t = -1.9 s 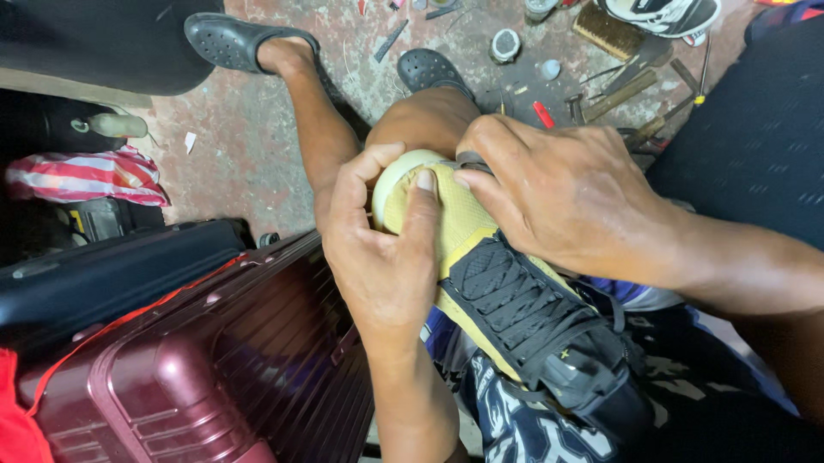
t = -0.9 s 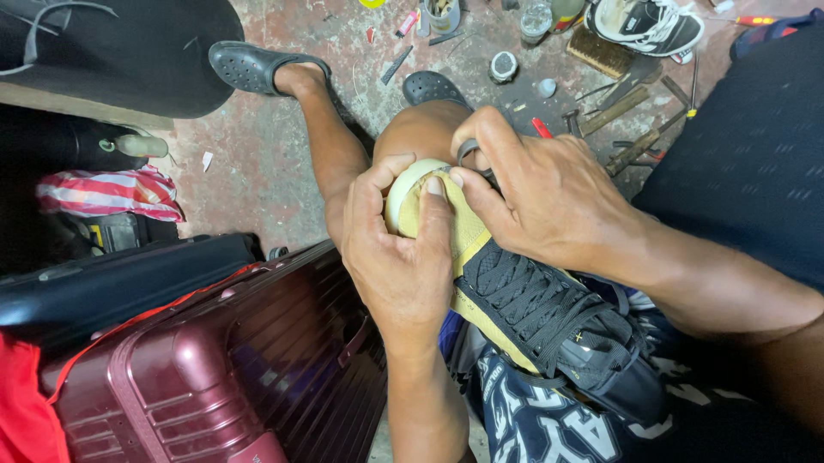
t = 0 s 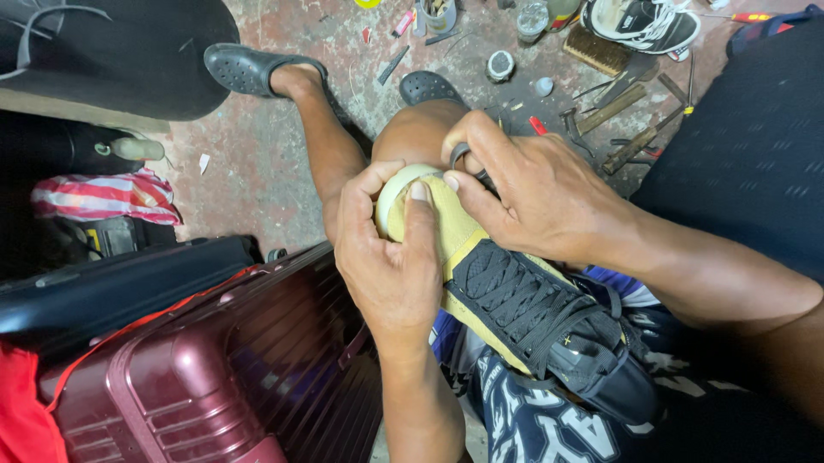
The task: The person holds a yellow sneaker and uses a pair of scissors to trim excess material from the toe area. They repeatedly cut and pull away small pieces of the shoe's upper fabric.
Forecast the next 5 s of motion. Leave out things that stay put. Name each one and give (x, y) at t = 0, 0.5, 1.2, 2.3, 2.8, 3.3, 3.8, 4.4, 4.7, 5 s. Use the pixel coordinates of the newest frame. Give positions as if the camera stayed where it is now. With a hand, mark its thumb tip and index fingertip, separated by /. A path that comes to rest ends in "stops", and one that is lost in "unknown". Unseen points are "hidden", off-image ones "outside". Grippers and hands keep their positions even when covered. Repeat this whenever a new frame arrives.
yellow sneaker with black laces: (509, 293) (510, 294) (511, 295) (509, 290) (513, 297) (506, 292) (501, 290) (506, 281) (495, 283) (482, 292)
dark metal scissors: (471, 166) (465, 164) (485, 167) (486, 172) (468, 164) (485, 166) (522, 137) (493, 179) (486, 171) (518, 153)
left hand: (418, 188)/(396, 169) (422, 187)/(399, 168) (431, 192)/(410, 172) (433, 188)/(414, 168) (441, 189)/(416, 167) (435, 192)/(411, 168) (424, 189)/(406, 161) (462, 203)/(437, 177) (401, 203)/(408, 203) (391, 203)/(376, 184)
right hand: (454, 180)/(457, 142) (447, 184)/(453, 144) (443, 187)/(463, 162) (462, 189)/(473, 157) (450, 181)/(470, 150) (448, 187)/(469, 153) (476, 159)/(495, 130) (476, 200)/(478, 166) (481, 192)/(483, 157) (499, 172)/(504, 137)

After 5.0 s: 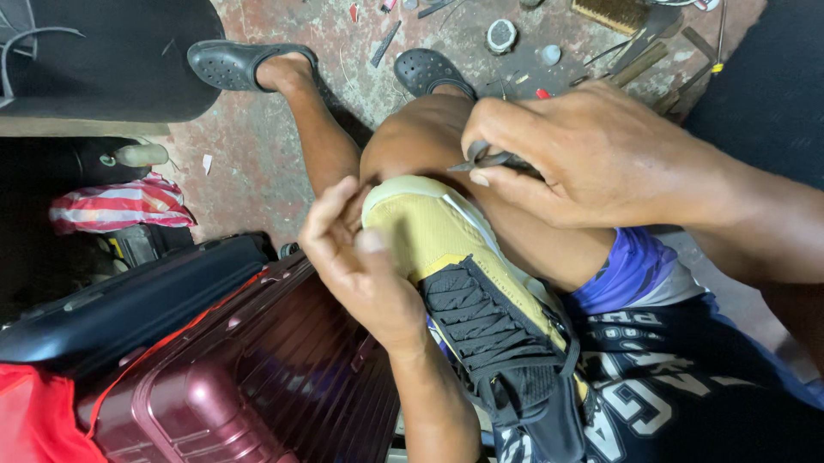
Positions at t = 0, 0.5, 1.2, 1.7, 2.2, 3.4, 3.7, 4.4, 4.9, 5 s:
yellow sneaker with black laces: (471, 309) (482, 309) (497, 302) (497, 309) (492, 311) (485, 301) (486, 302) (494, 307) (484, 298) (470, 290)
dark metal scissors: (500, 161) (484, 188) (467, 177) (452, 180) (420, 184) (472, 167) (436, 182) (436, 171) (472, 137) (478, 140)
left hand: (369, 223)/(354, 202) (417, 209)/(388, 173) (435, 190)/(392, 154) (439, 195)/(389, 160) (430, 202)/(371, 158) (417, 206)/(394, 165) (419, 202)/(375, 166) (431, 209)/(389, 170) (409, 203)/(396, 166) (395, 188)/(385, 148)
right hand: (480, 183)/(483, 144) (466, 210)/(468, 170) (462, 197)/(455, 158) (448, 195)/(448, 161) (425, 200)/(439, 173) (445, 194)/(458, 151) (425, 203)/(443, 167) (424, 193)/(442, 150) (433, 170)/(445, 131) (448, 167)/(452, 125)

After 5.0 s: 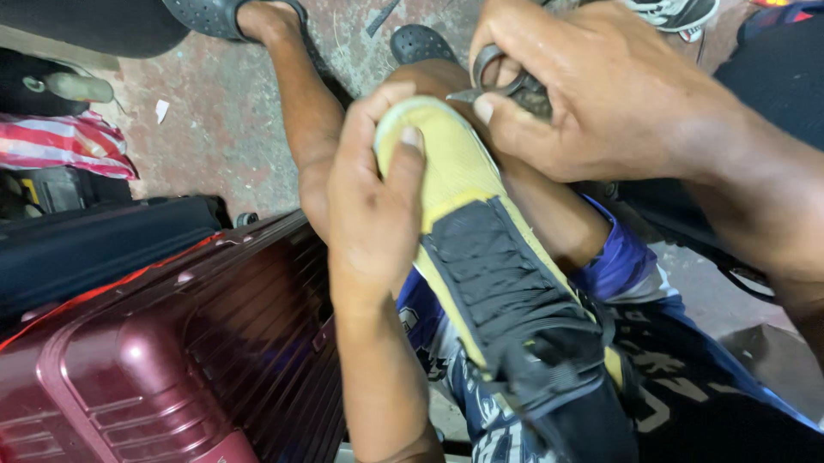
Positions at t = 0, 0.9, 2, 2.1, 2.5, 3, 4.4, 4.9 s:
yellow sneaker with black laces: (479, 257) (483, 300) (481, 290) (483, 290) (485, 290) (486, 292) (475, 295) (476, 293)
dark metal scissors: (518, 87) (503, 113) (507, 127) (506, 128) (505, 137) (513, 137) (523, 143) (473, 171)
left hand: (412, 140)/(405, 95) (438, 182)/(439, 140) (443, 169)/(448, 136) (443, 169)/(447, 133) (446, 174)/(445, 129) (446, 174)/(454, 131) (463, 184)/(455, 138) (450, 194)/(435, 136)
right hand: (480, 115)/(492, 69) (502, 169)/(480, 153) (522, 172)/(479, 133) (518, 175)/(472, 136) (507, 164)/(506, 135) (531, 176)/(534, 151) (562, 191)/(494, 152) (524, 186)/(500, 157)

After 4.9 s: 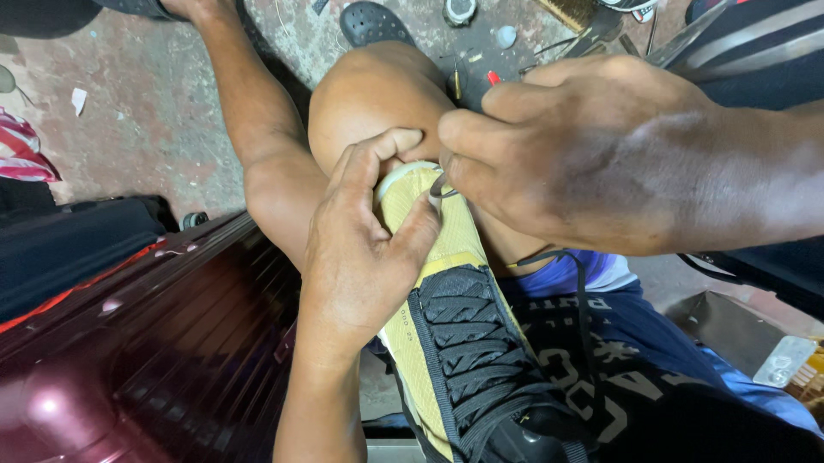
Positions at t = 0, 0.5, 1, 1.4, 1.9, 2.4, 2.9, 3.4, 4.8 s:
yellow sneaker with black laces: (458, 315) (464, 316) (441, 328) (494, 305) (518, 296) (507, 297) (498, 296) (474, 299) (443, 291)
dark metal scissors: (453, 180) (473, 156) (495, 129) (505, 91) (509, 77) (524, 82) (537, 76) (508, 102) (495, 103)
left hand: (427, 205)/(408, 139) (429, 203)/(401, 138) (422, 207)/(415, 145) (469, 174)/(417, 124) (413, 159)/(426, 146) (432, 174)/(416, 187) (391, 175)/(408, 185) (392, 283)/(427, 243) (370, 196)/(375, 134)
right hand: (509, 198)/(483, 166) (520, 214)/(525, 186) (527, 144)/(488, 127) (492, 128)/(473, 97) (502, 107)/(489, 83) (512, 118)/(498, 86) (510, 113)/(499, 77) (475, 151)/(460, 122) (465, 137)/(458, 94)

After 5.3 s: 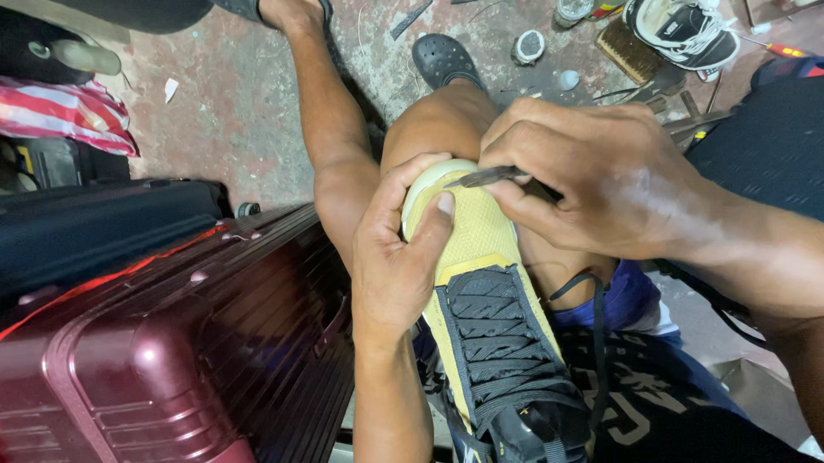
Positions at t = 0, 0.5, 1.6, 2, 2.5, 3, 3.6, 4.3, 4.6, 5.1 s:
yellow sneaker with black laces: (487, 314) (492, 313) (505, 314) (509, 314) (519, 317) (513, 316) stops
dark metal scissors: (512, 176) (483, 176) (492, 168) (508, 162) (524, 155) (516, 150) (517, 145) (521, 138) (511, 131) (513, 132)
left hand: (452, 214)/(451, 165) (455, 200)/(448, 159) (465, 208)/(458, 161) (472, 208)/(449, 163) (478, 215)/(466, 166) (475, 212)/(469, 168) (471, 213)/(471, 167) (475, 208)/(470, 162) (478, 208)/(463, 158) (472, 178)/(456, 169)
right hand: (489, 193)/(498, 166) (487, 189)/(493, 169) (494, 193)/(513, 167) (483, 191)/(499, 156) (484, 177)/(526, 152) (479, 184)/(525, 145) (480, 184)/(517, 157) (482, 176)/(511, 145) (475, 177)/(506, 154) (479, 175)/(504, 148)

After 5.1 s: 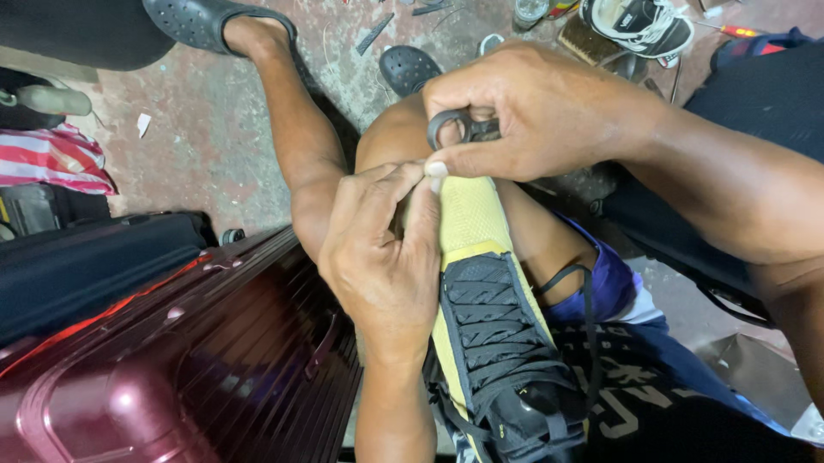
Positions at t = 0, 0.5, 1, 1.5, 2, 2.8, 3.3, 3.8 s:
yellow sneaker with black laces: (485, 305) (487, 306) (483, 312) (478, 315) (481, 320) (484, 321) (483, 334) (474, 332)
dark metal scissors: (471, 130) (511, 99) (479, 129) (476, 130) (476, 131) (486, 126) (485, 137) (487, 154)
left hand: (434, 178)/(417, 171) (429, 178)/(419, 175) (418, 186)/(418, 182) (412, 190)/(417, 186) (400, 196)/(401, 198) (328, 220)/(358, 215) (343, 220)/(370, 216) (421, 223)/(416, 174)
right hand: (442, 175)/(465, 146) (480, 145)/(502, 107) (452, 174)/(452, 134) (448, 175)/(448, 135) (445, 181)/(448, 142) (453, 181)/(452, 150) (448, 186)/(446, 150) (458, 188)/(448, 137)

